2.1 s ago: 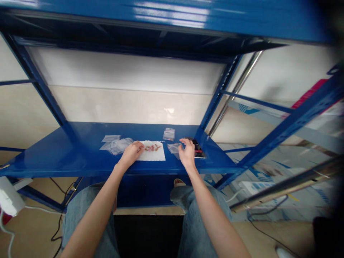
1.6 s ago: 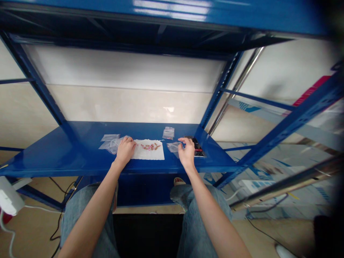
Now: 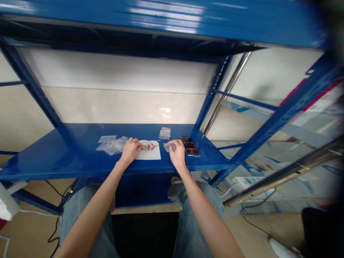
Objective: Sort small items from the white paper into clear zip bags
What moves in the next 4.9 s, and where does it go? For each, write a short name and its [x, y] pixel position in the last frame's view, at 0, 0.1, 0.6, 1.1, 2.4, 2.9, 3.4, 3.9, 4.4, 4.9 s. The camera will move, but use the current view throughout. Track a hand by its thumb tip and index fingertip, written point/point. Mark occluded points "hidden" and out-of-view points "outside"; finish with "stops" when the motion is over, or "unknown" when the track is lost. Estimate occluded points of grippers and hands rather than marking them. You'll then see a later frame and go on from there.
small clear zip bag: [164, 135] [164, 135] [165, 134] [165, 135] [150, 156] [150, 157] [148, 157] [149, 153] [140, 149] [142, 150]
left hand: [142, 146]/[143, 147] [141, 145]/[142, 146] [136, 149]/[140, 147] [130, 147]/[135, 144] [150, 157]/[151, 157] [151, 157]/[153, 160] [148, 157]/[148, 162] [144, 157]/[144, 160] [134, 145]/[132, 147] [136, 146]/[136, 149]
right hand: [173, 146]/[168, 144] [173, 146]/[168, 144] [169, 134]/[168, 131] [167, 130]/[166, 130] [150, 153]/[150, 156] [151, 153]/[151, 159] [150, 157]/[152, 162] [153, 159]/[153, 151] [151, 151]/[150, 147] [150, 154]/[150, 152]

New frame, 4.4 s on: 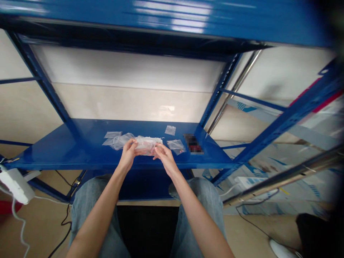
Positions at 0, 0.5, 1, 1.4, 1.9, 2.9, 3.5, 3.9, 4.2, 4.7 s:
small clear zip bag: [145, 145] [147, 146] [151, 133] [144, 137] [142, 136] [141, 135] [150, 130] [157, 134] [157, 136] [145, 143]
left hand: [139, 141]/[137, 144] [141, 143]/[141, 145] [138, 147]/[141, 146] [145, 150]/[138, 137] [145, 151]/[139, 140] [145, 151]/[140, 141] [135, 148]/[139, 144] [136, 148]/[141, 143] [139, 145]/[141, 139] [138, 137]/[137, 135]
right hand: [155, 148]/[154, 144] [154, 151]/[154, 149] [154, 137]/[156, 135] [147, 139]/[144, 136] [144, 136]/[143, 135] [146, 132]/[144, 133] [158, 130]/[156, 130] [162, 135]/[165, 136] [160, 140]/[164, 140] [144, 151]/[148, 146]

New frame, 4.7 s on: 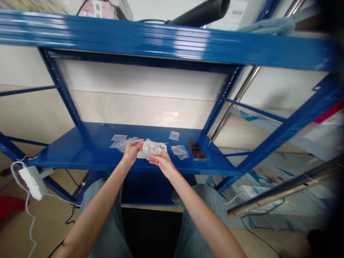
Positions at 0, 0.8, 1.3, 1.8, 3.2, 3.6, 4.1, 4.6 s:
small clear zip bag: [150, 148] [125, 140] [122, 139] [155, 147] [125, 142] stops
clear zip bag with reddish beads: [180, 151] [178, 149] [177, 149] [182, 151] [162, 151] [160, 155] [160, 153] [161, 153]
left hand: [144, 141]/[143, 139] [126, 133]/[128, 135] [124, 128]/[127, 127] [153, 145]/[152, 144] [162, 148]/[162, 153] [162, 157]/[160, 157] stops
right hand: [150, 155]/[153, 151] [177, 150]/[179, 145] [177, 148]/[176, 149] [162, 145]/[160, 144] [165, 151]/[163, 152] [160, 155]/[159, 155] [162, 155]/[161, 157] [164, 156]/[164, 152]

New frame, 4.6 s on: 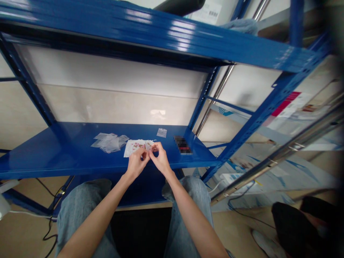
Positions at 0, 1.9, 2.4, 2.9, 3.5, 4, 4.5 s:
clear zip bag with reddish beads: [149, 149] [153, 148] [141, 142] [103, 135] [112, 140] stops
left hand: [147, 154]/[147, 157] [152, 151]/[154, 150] [141, 143]/[141, 145] [106, 135]/[100, 133] [105, 136]/[97, 131] [143, 153]/[148, 149] [148, 157]/[151, 148]
right hand: [152, 152]/[151, 148] [159, 149]/[154, 150] unknown

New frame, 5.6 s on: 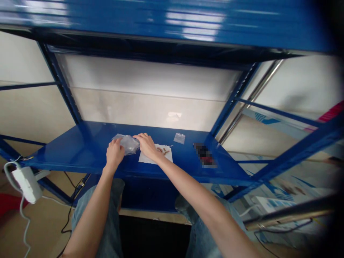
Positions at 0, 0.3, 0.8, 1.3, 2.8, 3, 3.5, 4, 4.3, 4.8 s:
clear zip bag: [130, 144] [130, 145] [145, 143] [152, 148] [159, 159] [156, 155] [154, 152] [160, 155] [160, 158] [149, 154]
left hand: [121, 145]/[123, 138] [127, 147]/[127, 140] [149, 149]/[143, 132] [144, 150]/[150, 138] [157, 151]/[157, 153] [151, 147]/[150, 149] [146, 147]/[147, 149] [161, 161]/[163, 147] [157, 160]/[161, 152] [150, 153]/[151, 152]
right hand: [140, 141]/[133, 137] [133, 140]/[131, 140] [150, 143]/[146, 142] [158, 147]/[156, 149] [160, 153]/[159, 151] [162, 154]/[160, 148] [164, 153]/[164, 148] [163, 155]/[165, 155] [157, 161]/[155, 158] [167, 149]/[165, 149]

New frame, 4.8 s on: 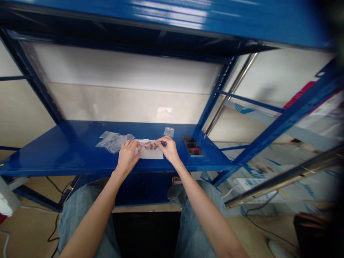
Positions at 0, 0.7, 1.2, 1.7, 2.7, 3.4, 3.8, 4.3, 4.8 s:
clear zip bag: [139, 149] [143, 153] [140, 152] [140, 152] [140, 152] [140, 152] [139, 150] [136, 161] [138, 165]
left hand: [140, 148]/[141, 147] [146, 153]/[147, 150] [141, 151]/[142, 148] [142, 151]/[143, 147] [142, 151]/[143, 148] [142, 152]/[143, 148] [143, 146]/[143, 146] [145, 149]/[146, 150] [149, 155]/[149, 156]
right hand: [157, 142]/[155, 143] [152, 148]/[151, 147] [148, 148]/[147, 149] [142, 147]/[142, 148] [149, 147]/[147, 148] [139, 149]/[138, 151] [150, 143]/[148, 143] [147, 142]/[146, 143] [143, 151]/[142, 153]

